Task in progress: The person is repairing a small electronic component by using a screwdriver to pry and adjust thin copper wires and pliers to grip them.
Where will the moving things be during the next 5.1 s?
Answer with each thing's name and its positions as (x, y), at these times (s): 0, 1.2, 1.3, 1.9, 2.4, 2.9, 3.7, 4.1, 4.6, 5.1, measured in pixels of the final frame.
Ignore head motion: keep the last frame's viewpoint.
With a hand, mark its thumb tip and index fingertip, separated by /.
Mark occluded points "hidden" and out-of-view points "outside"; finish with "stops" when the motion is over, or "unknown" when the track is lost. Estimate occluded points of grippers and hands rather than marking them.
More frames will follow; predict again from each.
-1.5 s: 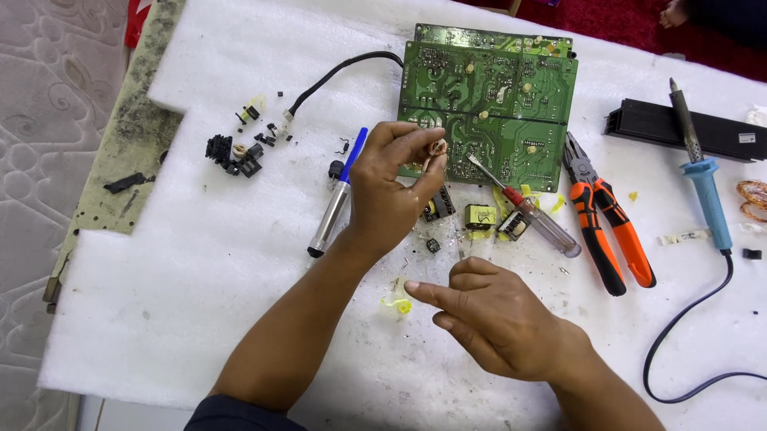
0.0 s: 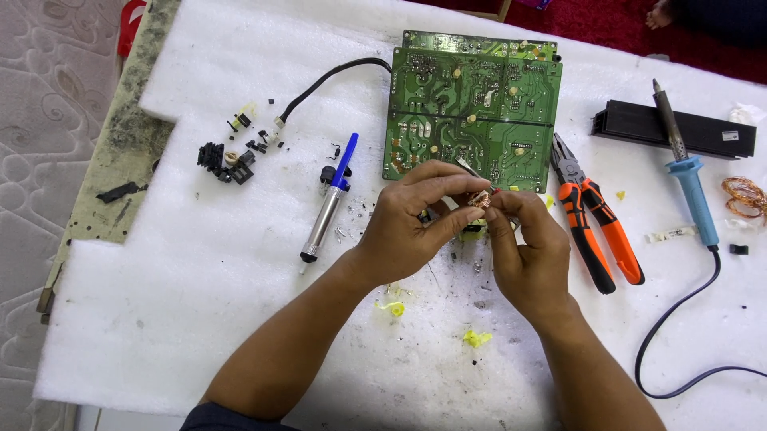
small copper wire toroid coil: (479, 200) (436, 155) (407, 133) (418, 134) (481, 197) (477, 191) (390, 123) (371, 113) (475, 190) (483, 201)
left hand: (479, 210)/(485, 181) (435, 165)/(438, 140) (410, 145)/(408, 119) (417, 148)/(420, 119) (473, 206)/(484, 180) (471, 201)/(481, 173) (392, 134)/(389, 112) (372, 123)/(369, 100) (474, 200)/(481, 171) (481, 208)/(489, 182)
right hand: (496, 207)/(491, 205) (460, 321)/(471, 314) (462, 339)/(463, 334) (458, 287)/(426, 286) (484, 213)/(486, 210) (486, 212)/(493, 204) (462, 342)/(485, 321) (496, 312)/(447, 307) (498, 207)/(497, 192) (490, 211)/(494, 209)

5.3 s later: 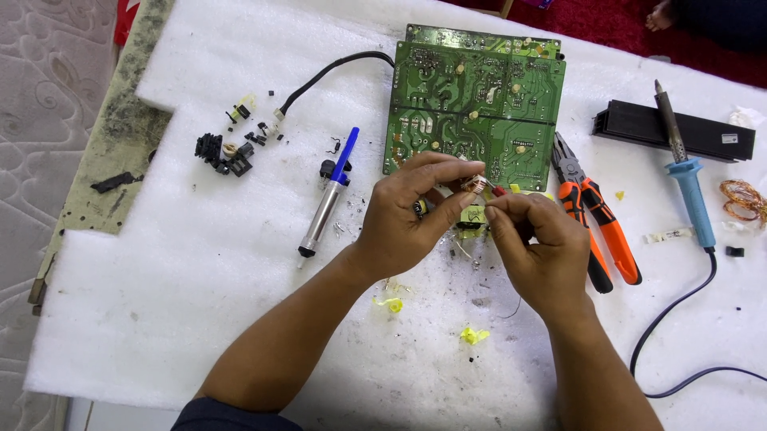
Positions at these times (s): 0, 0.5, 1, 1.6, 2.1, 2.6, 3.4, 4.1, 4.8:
small copper wire toroid coil: (475, 184) (482, 202) (440, 159) (381, 110) (450, 156) (488, 204) (481, 204) (381, 111) (478, 189)
left hand: (470, 194)/(478, 166) (482, 207)/(495, 183) (437, 168)/(446, 143) (383, 119)/(379, 94) (445, 170)/(455, 145) (485, 213)/(497, 186) (480, 209)/(492, 187) (384, 121)/(378, 92) (476, 200)/(486, 172)
right hand: (490, 208)/(493, 205) (492, 209)/(498, 203) (437, 277)/(430, 244) (474, 293)/(436, 268) (489, 223)/(494, 218) (494, 212)/(491, 212) (498, 206)/(499, 200) (461, 350)/(458, 356) (488, 212)/(485, 205)

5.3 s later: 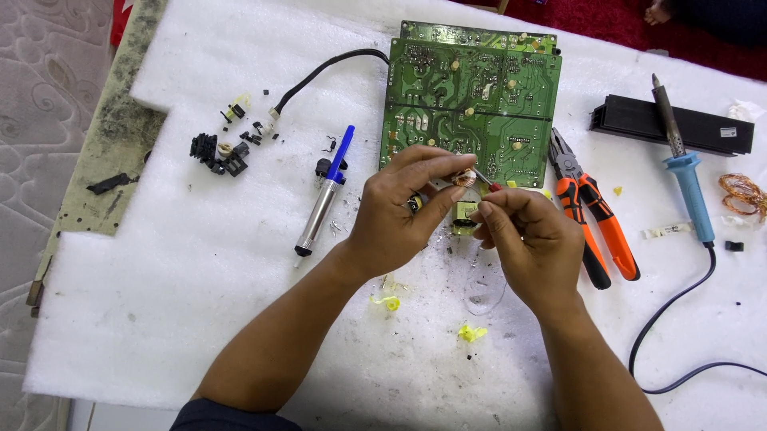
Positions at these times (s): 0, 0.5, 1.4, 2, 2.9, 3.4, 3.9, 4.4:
small copper wire toroid coil: (464, 177) (477, 199) (340, 88) (478, 195) (470, 197) (422, 138) (306, 76) (465, 182)
left hand: (459, 189)/(470, 160) (475, 205)/(486, 182) (349, 97)/(337, 73) (472, 205)/(482, 178) (466, 209)/(476, 173) (419, 145)/(421, 126) (310, 81)/(301, 62) (464, 194)/(473, 165)
right hand: (487, 207)/(490, 200) (488, 208)/(488, 206) (438, 292)/(438, 288) (481, 210)/(472, 208) (485, 204)/(487, 191) (432, 311)/(460, 302) (485, 359)/(490, 364) (497, 203)/(518, 169)

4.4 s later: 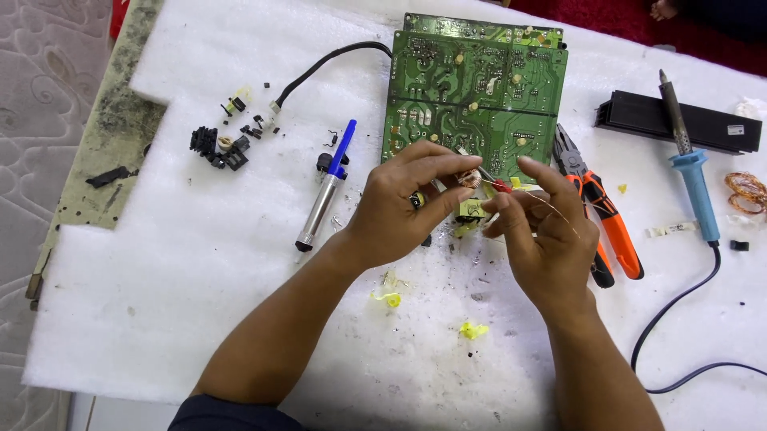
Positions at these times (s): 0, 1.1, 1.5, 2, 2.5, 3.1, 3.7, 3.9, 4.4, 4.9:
small copper wire toroid coil: (469, 178) (485, 195) (481, 188) (440, 153) (454, 163) (370, 98) (444, 143) (462, 174) (479, 188) (475, 182)
left hand: (467, 191)/(477, 161) (482, 205)/(490, 178) (477, 200)/(487, 173) (437, 159)/(448, 137) (458, 176)/(459, 145) (374, 109)/(369, 78) (439, 153)/(445, 128) (464, 184)/(469, 157) (477, 198)/(486, 171) (474, 195)/(481, 166)
right hand: (501, 200)/(522, 166) (488, 207)/(481, 200) (498, 200)/(492, 187) (532, 201)/(541, 189) (444, 285)/(461, 284) (428, 374)/(425, 372) (468, 219)/(477, 198) (481, 226)/(492, 225) (492, 201)/(496, 194) (493, 201)/(491, 195)

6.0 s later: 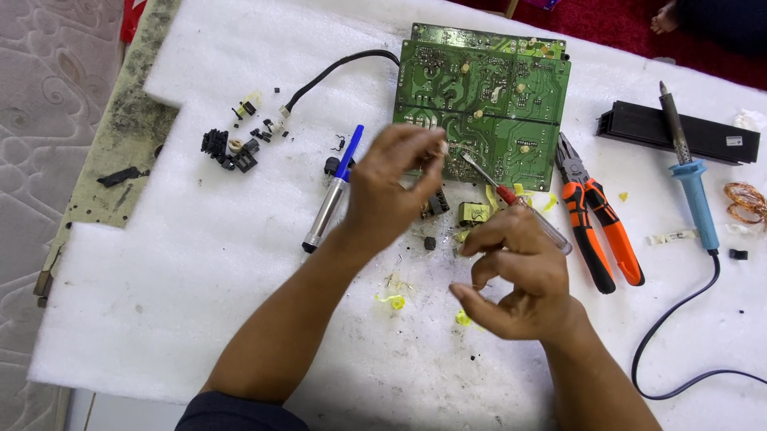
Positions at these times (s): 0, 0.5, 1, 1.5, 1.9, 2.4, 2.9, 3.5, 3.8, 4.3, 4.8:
small copper wire toroid coil: (440, 147) (292, 66) (466, 179) (426, 167) (436, 164) (424, 158) (425, 155) (447, 179) (446, 177) (424, 185) (428, 184)
orange and black pliers: (586, 201) (586, 201) (586, 201) (586, 201) (589, 204) (570, 191) (498, 212) (497, 202) (498, 203) (474, 214) (477, 214)
left hand: (437, 162)/(440, 137) (298, 70)/(288, 55) (468, 191)/(474, 161) (433, 177)/(432, 155) (442, 172)/(439, 154) (431, 163)/(426, 146) (431, 159)/(428, 140) (453, 179)/(452, 162) (455, 179)/(450, 160) (471, 178)/(453, 165) (472, 186)/(463, 164)
right hand: (449, 289)/(476, 290) (497, 278)/(475, 296) (500, 227)/(481, 235) (584, 197)/(597, 205) (577, 226)/(594, 240) (598, 233)/(565, 205) (531, 247)/(503, 254) (519, 234)/(492, 220) (515, 232)/(497, 229) (472, 246)/(489, 259) (469, 235)/(469, 214)

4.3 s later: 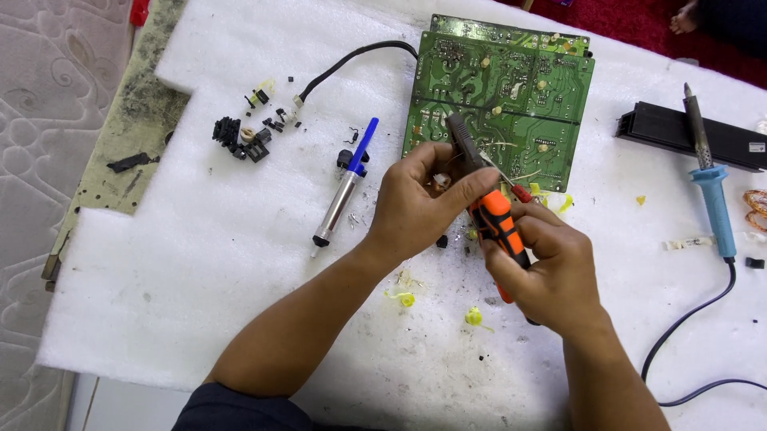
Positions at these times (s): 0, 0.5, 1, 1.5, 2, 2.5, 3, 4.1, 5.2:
small copper wire toroid coil: (440, 182) (445, 181) (459, 175) (467, 181) (450, 159) (477, 194) (475, 168) (508, 210) (502, 203)
orange and black pliers: (494, 213) (495, 213) (523, 206) (515, 211) (545, 208) (569, 241) (654, 200) (603, 203) (603, 203)
left hand: (490, 176)/(470, 162) (491, 184)/(481, 161) (481, 177)/(477, 154) (473, 177)/(477, 174) (467, 169)/(462, 155) (487, 204)/(492, 195) (472, 177)/(484, 146) (501, 216)/(518, 191) (496, 208)/(502, 183)
right hand: (485, 246)/(502, 259) (482, 234)/(483, 212) (499, 222)/(494, 228) (490, 230)/(492, 243) (545, 243)/(509, 219) (588, 289)/(515, 221) (640, 224)/(632, 234) (528, 209)/(527, 202) (509, 212)/(518, 193)

